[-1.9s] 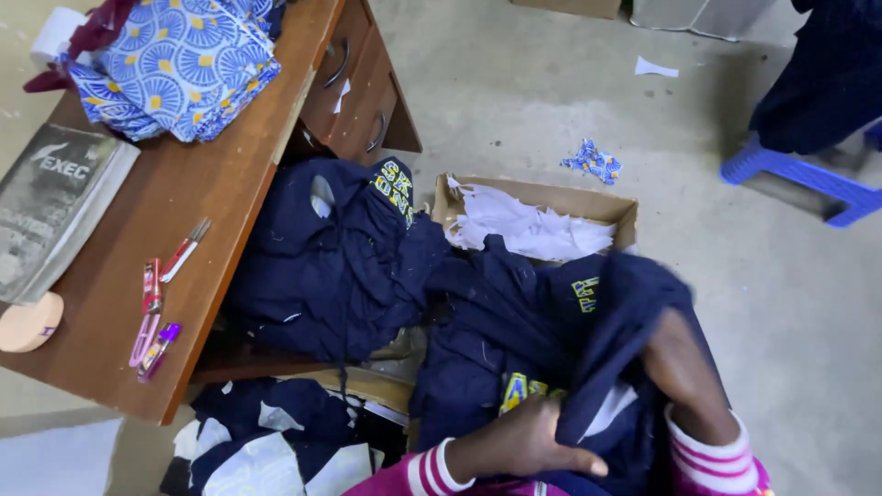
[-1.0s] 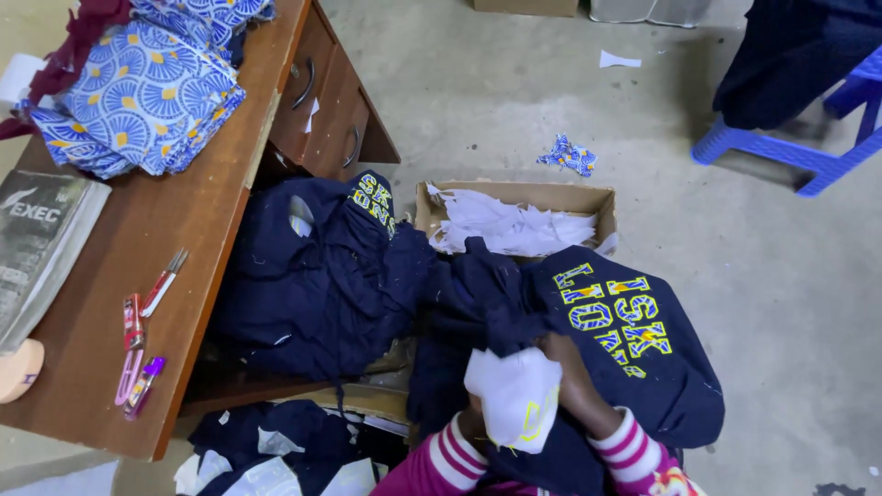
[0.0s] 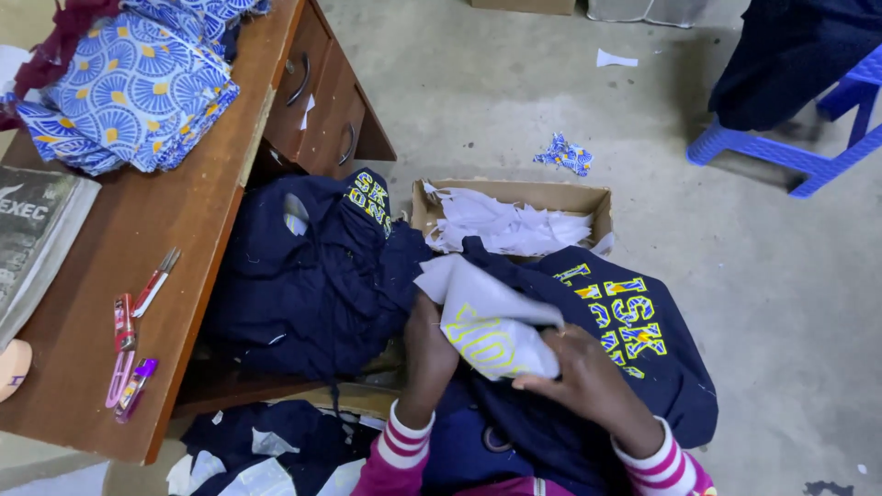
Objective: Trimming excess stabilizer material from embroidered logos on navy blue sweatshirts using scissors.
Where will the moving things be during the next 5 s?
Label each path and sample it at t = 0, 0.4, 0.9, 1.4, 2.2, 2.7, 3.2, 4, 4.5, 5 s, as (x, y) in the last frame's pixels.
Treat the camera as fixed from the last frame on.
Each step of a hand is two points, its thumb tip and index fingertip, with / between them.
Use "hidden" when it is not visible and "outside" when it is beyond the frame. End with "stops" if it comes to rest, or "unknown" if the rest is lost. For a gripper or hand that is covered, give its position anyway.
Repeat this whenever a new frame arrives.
navy sweatshirt with white-backed embroidered logo: (513, 351) (528, 337) (534, 349) (538, 354) (533, 353) (530, 354) (534, 351) (505, 350) (500, 347) (500, 338)
torn white stabilizer strip: hidden hidden hidden hidden hidden hidden (362, 315) (553, 385) (572, 374) (564, 311)
left hand: (464, 311)/(447, 291) (568, 397)/(564, 388) (480, 334)/(489, 348) (481, 319)/(484, 322) (475, 328)/(469, 334) (486, 315)/(474, 327) (333, 301)/(333, 301) (567, 342)/(559, 344) (583, 352)/(576, 342) (554, 310)/(574, 304)
right hand: (521, 374)/(548, 362) (608, 294)/(592, 280) (606, 338)/(593, 341) (607, 361)/(605, 359) (590, 367)/(623, 403) (595, 367)/(604, 360) (646, 350)/(649, 350) (582, 353)/(575, 347) (607, 368)/(615, 394) (591, 305)/(591, 315)

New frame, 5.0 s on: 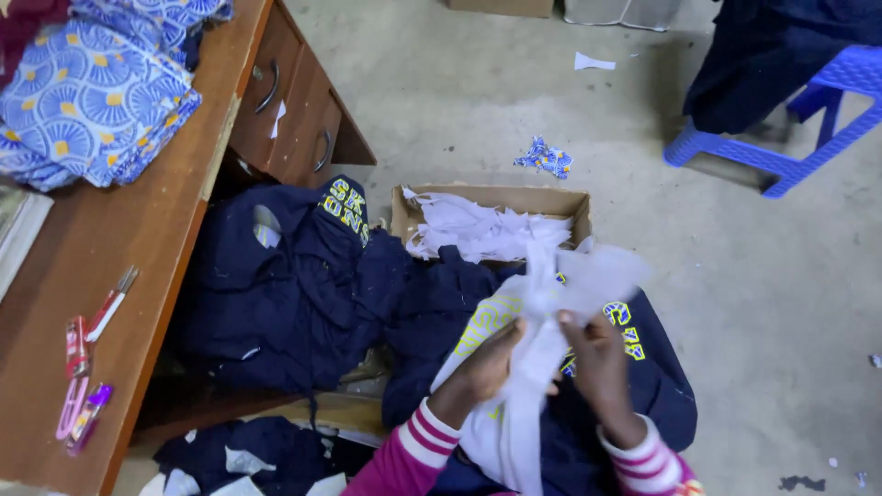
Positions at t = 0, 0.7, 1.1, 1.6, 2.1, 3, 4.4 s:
navy sweatshirt with white-backed embroidered logo: (475, 351) (507, 326) (488, 350) (497, 368) (503, 382) (498, 377) (463, 354)
torn white stabilizer strip: (540, 324) (492, 221) hidden hidden hidden hidden hidden
left hand: (529, 323)/(551, 316) (485, 200)/(474, 210) (441, 375)/(424, 374) (459, 433)/(471, 427) (483, 409)/(491, 372) (443, 464)/(435, 466) outside
right hand: (566, 318)/(567, 328) (572, 323)/(560, 319) (509, 465)/(493, 424) (551, 394)/(563, 410) (578, 375)/(574, 402) (593, 384)/(577, 386) (545, 371)/(533, 341)

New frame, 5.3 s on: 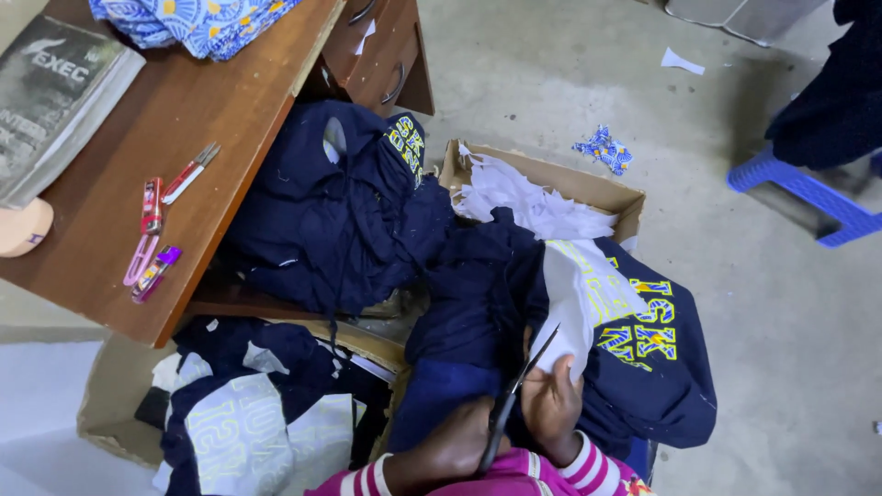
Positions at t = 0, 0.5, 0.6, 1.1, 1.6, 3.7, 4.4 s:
navy sweatshirt with white-backed embroidered logo: (517, 303) (514, 298) (515, 298) (523, 306) (523, 305) (543, 323) (575, 319)
large black-handled scissors: (513, 390) (505, 379) (503, 378) (501, 364) (508, 375) (478, 285) (539, 220)
wide white stabilizer offcut: (565, 328) (555, 337) (553, 340) (578, 355) (573, 357) (667, 362) (718, 383)
left hand: (504, 441)/(498, 430) (506, 422)/(497, 416) (509, 417)/(498, 416) (482, 403)/(467, 382) (496, 423)/(492, 423) (503, 360)/(509, 349) (545, 271)/(545, 245)
right hand: (572, 356)/(568, 325) (555, 374)/(548, 340) (556, 375)/(553, 340) (589, 368)/(590, 327) (560, 379)/(555, 368) (642, 338)/(640, 339) (643, 382)/(645, 385)

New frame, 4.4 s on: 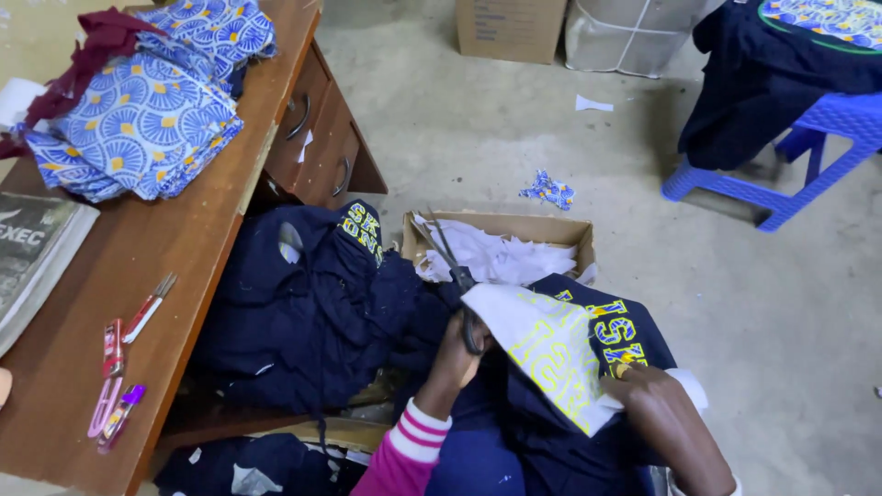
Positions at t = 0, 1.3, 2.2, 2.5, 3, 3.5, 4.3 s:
navy sweatshirt with white-backed embroidered logo: (537, 358) (544, 378) (516, 372) (513, 362) (508, 367) (503, 365) (498, 370)
large black-handled scissors: (459, 280) (450, 326) (520, 449) (490, 485) (511, 453) (508, 454) (504, 440)
wide white stabilizer offcut: (682, 390) (558, 428) (593, 414) (589, 407) (565, 430) (564, 439) (547, 420)
left hand: (497, 319)/(493, 295) (496, 379)/(485, 352) outside outside outside outside outside/(480, 482)
right hand: (617, 406)/(619, 408) (546, 444)/(537, 427) (574, 399)/(565, 399) (573, 398)/(570, 392) (548, 444)/(538, 418) (537, 449)/(534, 435) (524, 456)/(514, 436)

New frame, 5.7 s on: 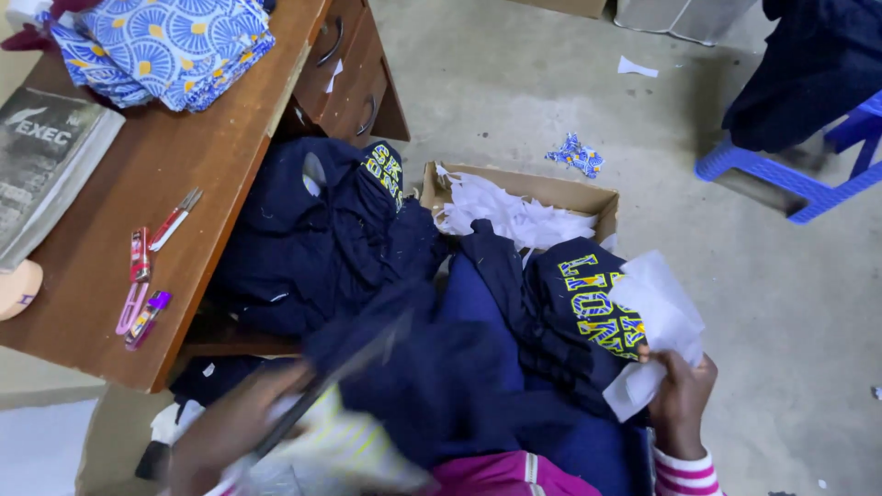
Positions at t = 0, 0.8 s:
large black-handled scissors: (324, 383) (435, 298)
wide white stabilizer offcut: (657, 328) (546, 212)
left hand: (308, 434)/(320, 383) (414, 337)/(414, 319)
right hand: (652, 355)/(658, 353) (581, 205)/(603, 197)

